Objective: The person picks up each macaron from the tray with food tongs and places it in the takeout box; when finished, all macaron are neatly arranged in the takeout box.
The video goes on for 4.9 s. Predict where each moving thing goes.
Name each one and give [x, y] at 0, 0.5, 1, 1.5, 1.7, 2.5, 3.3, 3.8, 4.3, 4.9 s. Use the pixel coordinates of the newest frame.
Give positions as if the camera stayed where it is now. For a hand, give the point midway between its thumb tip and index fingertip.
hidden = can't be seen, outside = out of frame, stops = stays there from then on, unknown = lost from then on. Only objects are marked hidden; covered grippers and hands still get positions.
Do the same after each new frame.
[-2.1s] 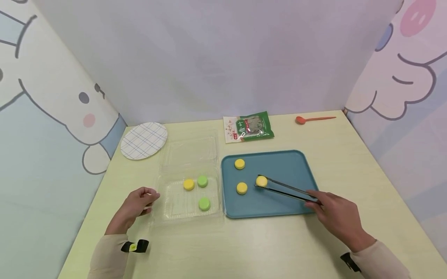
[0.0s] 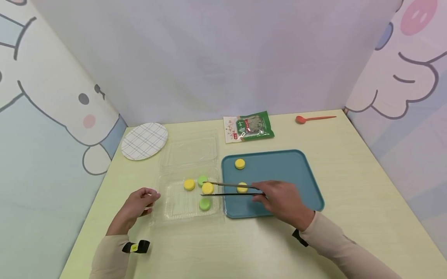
metal food tongs: [241, 190] [234, 192] [226, 198] [223, 200] [222, 200] [217, 202] [221, 202] [227, 198] [237, 194] [250, 191]
yellow macaron: [207, 188] [201, 192] [194, 200] [192, 203] [191, 203] stops
right hand: [252, 196] [244, 199] [236, 204] [230, 204] [229, 205] [225, 207] [230, 207] [237, 205] [248, 201] [262, 199]

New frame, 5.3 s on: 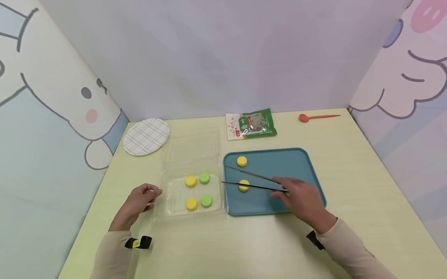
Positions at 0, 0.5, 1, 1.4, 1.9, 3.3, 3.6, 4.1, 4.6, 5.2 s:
metal food tongs: [261, 181] [267, 177] [270, 174] [272, 169] [273, 170] [268, 167] [264, 167] [251, 171] [239, 177] [225, 182]
yellow macaron: [242, 161] [242, 161] [242, 161] [242, 161] [242, 161] [236, 157] [229, 157] [216, 163] [204, 172] [192, 179]
right hand: [274, 190] [278, 186] [283, 183] [282, 177] [280, 177] [277, 175] [272, 175] [260, 179] [247, 183] [233, 188]

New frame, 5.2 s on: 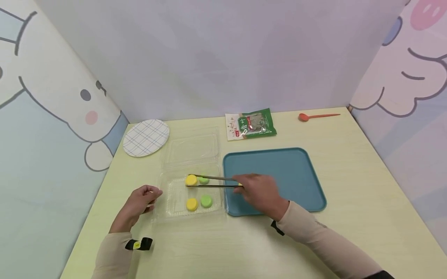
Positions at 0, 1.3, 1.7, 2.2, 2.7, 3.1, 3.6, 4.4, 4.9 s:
metal food tongs: [224, 182] [203, 183] [201, 184] [201, 185] [203, 184] [213, 183] [230, 181] [258, 184] [270, 187]
yellow macaron: [191, 180] [176, 185] stops
right hand: [233, 189] [210, 189] [208, 189] [207, 190] [211, 190] [223, 189] [241, 189] [271, 192] [282, 194]

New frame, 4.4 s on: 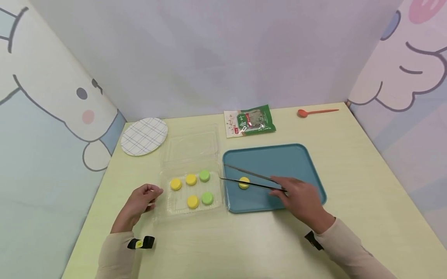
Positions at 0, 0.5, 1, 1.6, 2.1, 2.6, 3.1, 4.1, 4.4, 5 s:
metal food tongs: [259, 181] [271, 183] [275, 187] [277, 188] [278, 189] [278, 190] [277, 188] [270, 175] [250, 176] [224, 189]
yellow macaron: [244, 183] [244, 183] [244, 183] [244, 183] [244, 183] [245, 182] [243, 180] [233, 165] [214, 171] [189, 191]
right hand: [272, 189] [284, 191] [287, 194] [291, 195] [292, 197] [291, 198] [290, 196] [281, 180] [260, 183] [233, 194]

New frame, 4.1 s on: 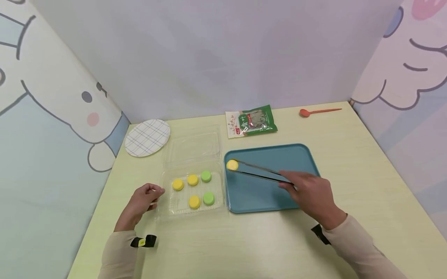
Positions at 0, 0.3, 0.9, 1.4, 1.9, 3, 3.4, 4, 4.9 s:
metal food tongs: [269, 175] [250, 177] [224, 189] [210, 196] [203, 198] [203, 199] [204, 199] [204, 196] [245, 176]
yellow macaron: [233, 165] [214, 172] [190, 191] [179, 201] [172, 204] [174, 205] stops
right hand: [281, 181] [259, 183] [233, 194] [219, 198] [211, 202] [211, 203] [212, 203] [212, 200] [253, 183]

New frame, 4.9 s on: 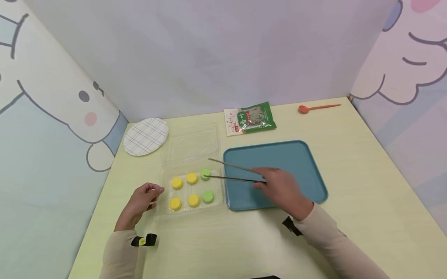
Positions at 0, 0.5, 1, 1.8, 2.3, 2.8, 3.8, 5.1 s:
metal food tongs: [244, 174] [280, 164] [306, 157] [334, 159] [333, 163] [332, 164] [334, 171] [334, 171]
left hand: [159, 192] [159, 192] [159, 191] [159, 192] [159, 191] [159, 191] [152, 160] [159, 144]
right hand: [253, 181] [294, 176] [324, 172] [349, 176] [348, 187] [345, 190] [227, 146] [218, 137]

